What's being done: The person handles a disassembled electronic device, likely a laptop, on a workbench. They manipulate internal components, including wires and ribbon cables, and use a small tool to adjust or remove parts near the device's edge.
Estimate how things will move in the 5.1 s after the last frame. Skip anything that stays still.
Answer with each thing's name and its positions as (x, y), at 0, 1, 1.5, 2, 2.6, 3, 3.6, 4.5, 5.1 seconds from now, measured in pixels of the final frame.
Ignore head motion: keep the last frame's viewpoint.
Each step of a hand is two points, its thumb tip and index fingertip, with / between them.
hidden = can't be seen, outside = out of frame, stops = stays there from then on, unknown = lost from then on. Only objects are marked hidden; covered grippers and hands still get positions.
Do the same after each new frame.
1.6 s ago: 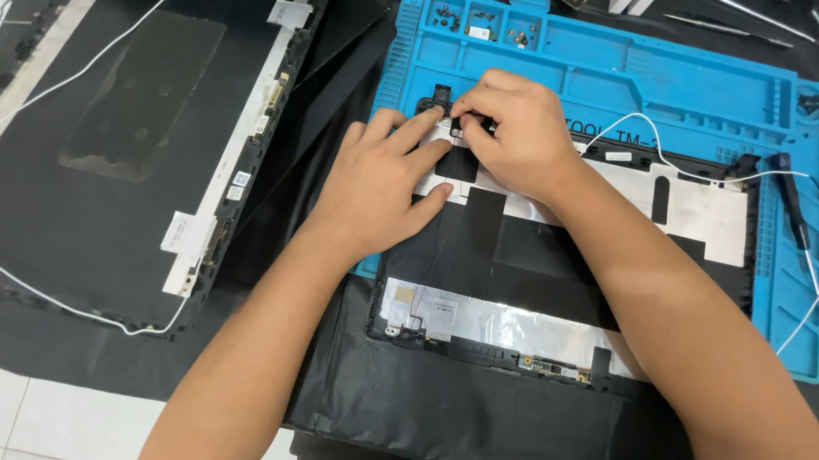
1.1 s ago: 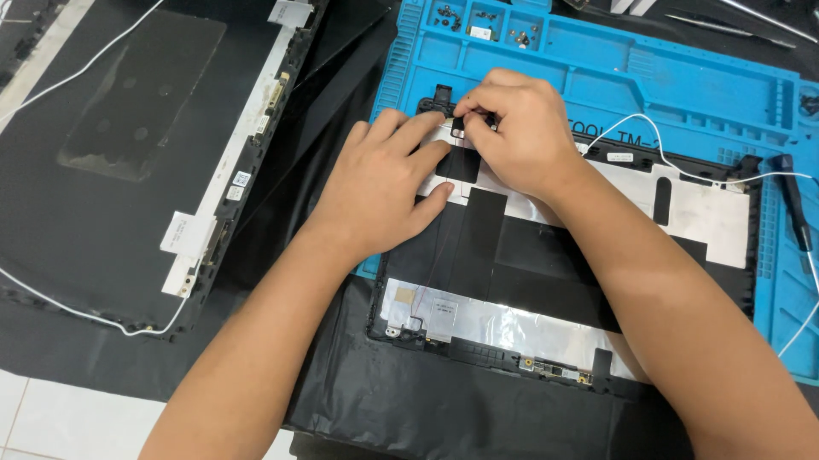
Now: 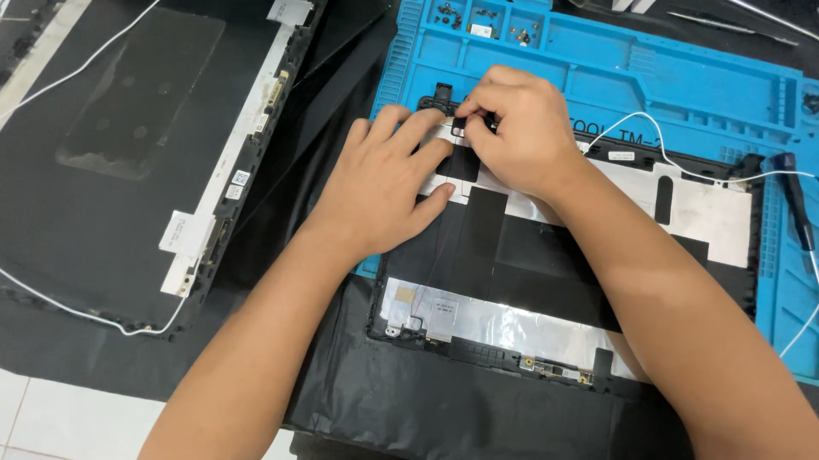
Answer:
left hand: (447, 190)/(442, 150) (454, 187)/(438, 106) (457, 187)/(437, 106) (460, 188)/(436, 104) (458, 188)/(447, 109) stops
right hand: (473, 116)/(463, 113) (486, 114)/(458, 109) (482, 114)/(466, 107) (480, 116)/(468, 111) (480, 115)/(467, 110) (480, 116)/(467, 110) (487, 118)/(470, 110) (490, 114)/(476, 112) (486, 121)/(476, 118)

